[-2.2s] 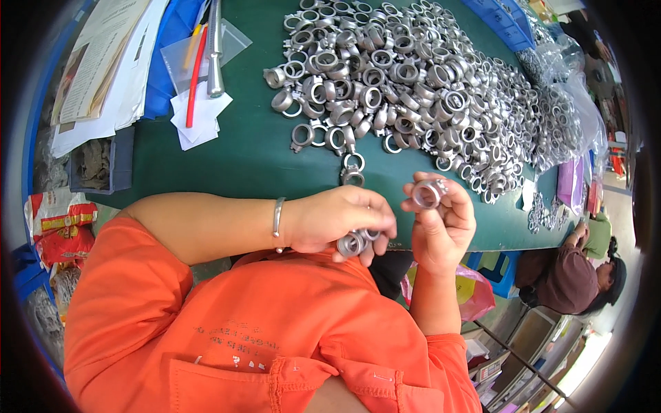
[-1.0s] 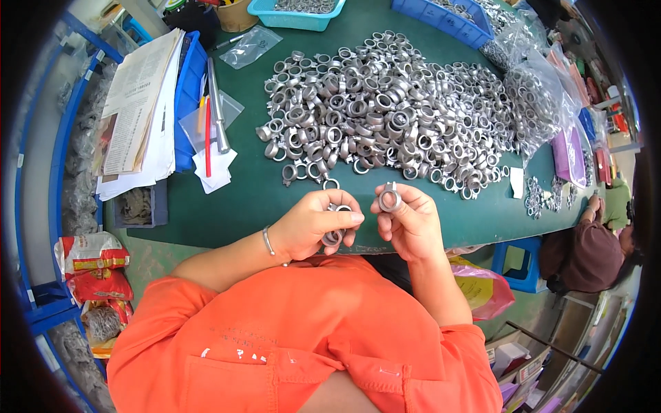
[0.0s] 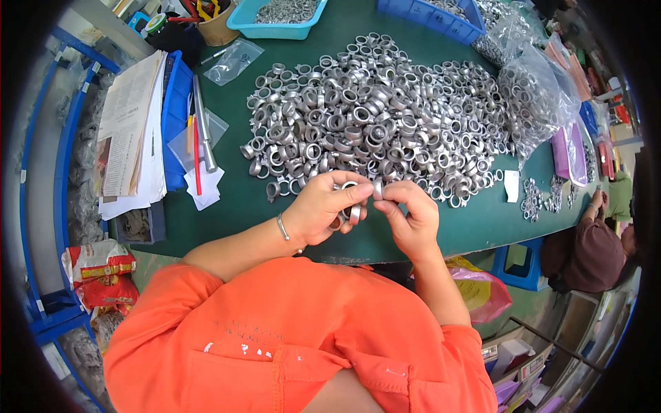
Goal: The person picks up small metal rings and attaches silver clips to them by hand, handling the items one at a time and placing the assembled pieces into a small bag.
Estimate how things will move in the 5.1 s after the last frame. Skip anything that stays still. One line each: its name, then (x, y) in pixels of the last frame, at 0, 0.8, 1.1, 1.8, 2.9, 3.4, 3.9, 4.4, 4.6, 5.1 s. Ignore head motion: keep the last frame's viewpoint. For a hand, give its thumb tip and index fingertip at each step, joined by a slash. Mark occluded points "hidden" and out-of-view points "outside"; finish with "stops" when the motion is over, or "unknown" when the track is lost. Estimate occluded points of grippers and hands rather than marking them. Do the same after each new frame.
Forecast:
bunch of silver metal rings: (348, 208) (349, 207) (346, 207) (355, 204) (354, 212) (337, 219) (381, 186) (478, 293) (452, 298) hidden
silver metal ring: (378, 189) (400, 197) (397, 154) hidden hidden hidden hidden hidden hidden hidden
silver metal ring: hidden hidden hidden (384, 191) (382, 195) (550, 105) hidden hidden hidden hidden
left hand: (365, 186)/(370, 187) (370, 207)/(371, 203) (366, 205)/(364, 203) (376, 203)/(376, 197) (371, 204)/(373, 203) (356, 199)/(358, 199) (395, 178)/(391, 169) (384, 177)/(388, 177) (385, 180)/(390, 177) (377, 193)/(381, 186)
right hand: (376, 201)/(383, 195) (409, 204)/(398, 180) (405, 162)/(411, 157) (384, 191)/(382, 182) (391, 194)/(384, 194) (545, 110)/(545, 110) (424, 151)/(377, 166) (495, 285)/(491, 280) (469, 295)/(462, 291) (420, 196)/(425, 190)

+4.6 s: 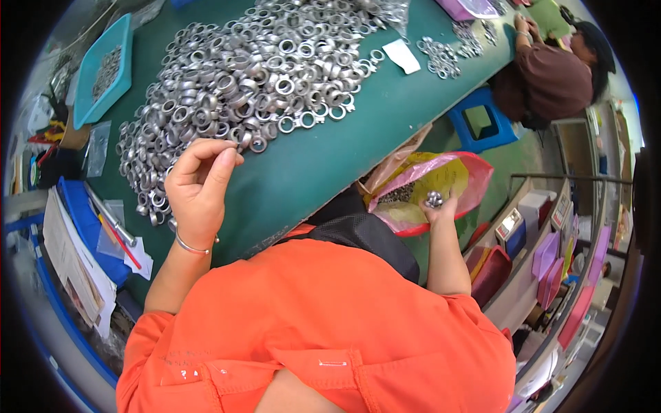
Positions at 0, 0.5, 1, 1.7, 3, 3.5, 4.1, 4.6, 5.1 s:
silver metal ring: hidden (295, 124) (262, 165) (271, 168) hidden hidden hidden hidden hidden
silver metal ring: hidden hidden hidden hidden hidden hidden (279, 136) (265, 170) (249, 200)
handful of silver metal rings: hidden hidden hidden hidden hidden hidden (235, 190) (237, 194) (246, 205)
left hand: (228, 153)/(231, 146) (234, 168)/(236, 158) (262, 185)/(261, 174) (258, 186)/(254, 174) (257, 181)/(253, 167) (256, 184)/(249, 169) (253, 185)/(256, 177) (261, 188)/(258, 184) (244, 178)/(256, 178)
right hand: (448, 188)/(439, 187) (303, 134)/(303, 125) (282, 160)/(274, 152) (275, 182)/(268, 155) (282, 177)/(280, 164) (275, 176)/(271, 161) (283, 143)/(284, 138) (275, 159)/(261, 158) (273, 167)/(260, 162)

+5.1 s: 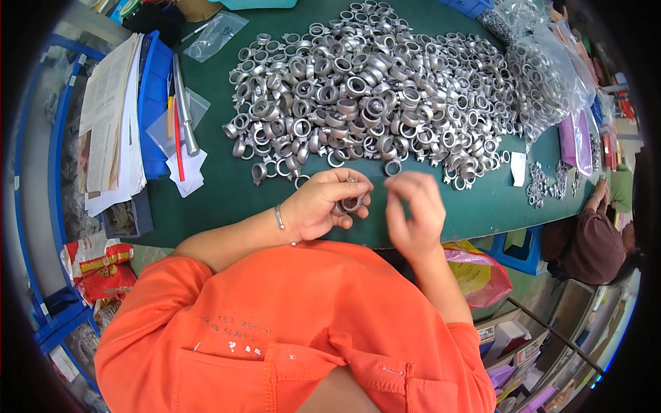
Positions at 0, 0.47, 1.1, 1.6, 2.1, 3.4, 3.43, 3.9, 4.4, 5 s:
silver metal ring: (393, 167) (385, 193) (383, 197) hidden hidden hidden hidden hidden hidden hidden
silver metal ring: hidden hidden hidden (380, 146) (383, 181) (366, 184) (362, 187) hidden hidden hidden
handful of silver metal rings: (344, 203) (352, 196) (353, 198) (346, 194) (346, 182) (342, 208) (342, 207) (341, 187) (346, 195) (348, 192)
left hand: (361, 181)/(368, 187) (374, 193)/(375, 193) (375, 204)/(380, 199) (367, 185)/(366, 187) (369, 190)/(370, 189) (359, 178)/(375, 179) (358, 178)/(371, 181) (366, 187)/(366, 183) (370, 196)/(371, 192) (374, 207)/(376, 184)
right hand: (393, 191)/(391, 183) (380, 204)/(385, 197) (390, 200)/(393, 190) (381, 157)/(387, 153) (376, 198)/(382, 189) (377, 223)/(372, 219) (382, 213)/(378, 207) (374, 195)/(380, 191) (384, 193)/(381, 177) (393, 201)/(400, 177)

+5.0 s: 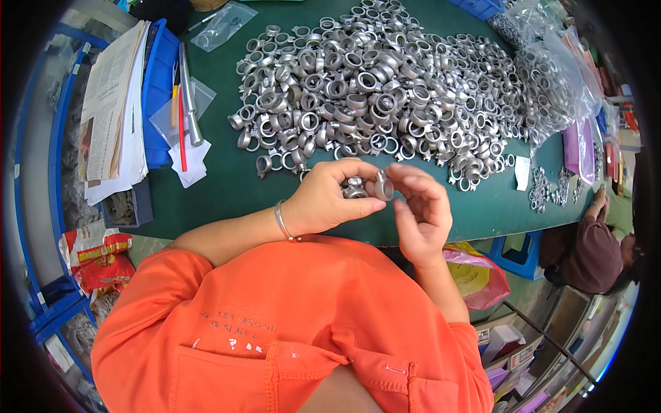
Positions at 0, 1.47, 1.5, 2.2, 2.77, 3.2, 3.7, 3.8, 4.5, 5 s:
silver metal ring: hidden (392, 173) (392, 176) (384, 180) (377, 176) (379, 179) (378, 181) (378, 182) (368, 167) hidden
silver metal ring: hidden hidden hidden hidden (411, 156) (397, 173) (416, 191) (413, 194) (415, 187) hidden
handful of silver metal rings: (354, 188) (355, 176) (355, 179) (358, 180) (351, 176) (353, 178) (353, 181) (353, 182) (344, 173) (451, 232)
left hand: (379, 204)/(382, 181) (382, 183)/(384, 178) (381, 186)/(384, 181) (383, 193)/(386, 178) (375, 191)/(373, 165) (375, 195)/(374, 169) unknown
right hand: (398, 199)/(407, 176) (398, 177)/(399, 177) (399, 178)/(400, 177) (412, 182)/(418, 170) (407, 165)/(410, 163) (396, 186)/(402, 180) (417, 199)/(411, 195) (423, 201)/(412, 196) (420, 186)/(419, 168) (470, 223)/(467, 208)

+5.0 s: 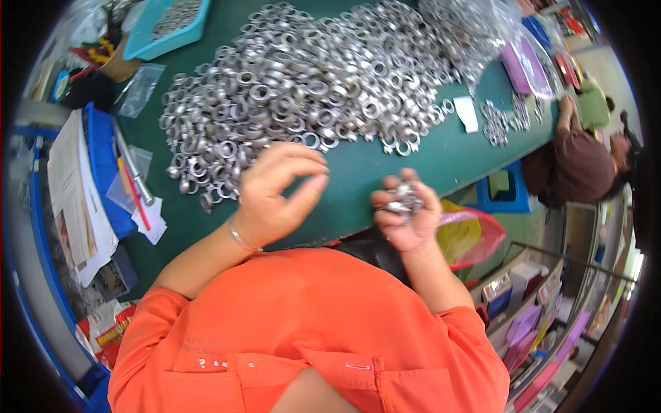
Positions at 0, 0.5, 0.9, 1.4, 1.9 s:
silver metal ring: hidden hidden hidden (325, 205) (313, 178)
left hand: (319, 176)/(320, 172) (300, 175)/(302, 172) (315, 193)/(318, 188) (330, 219)/(333, 196) (322, 184)/(319, 172)
right hand: (420, 183)/(410, 171) (471, 221)/(471, 220) (385, 149)/(389, 141) (354, 173)/(354, 164) (334, 172)/(342, 168)

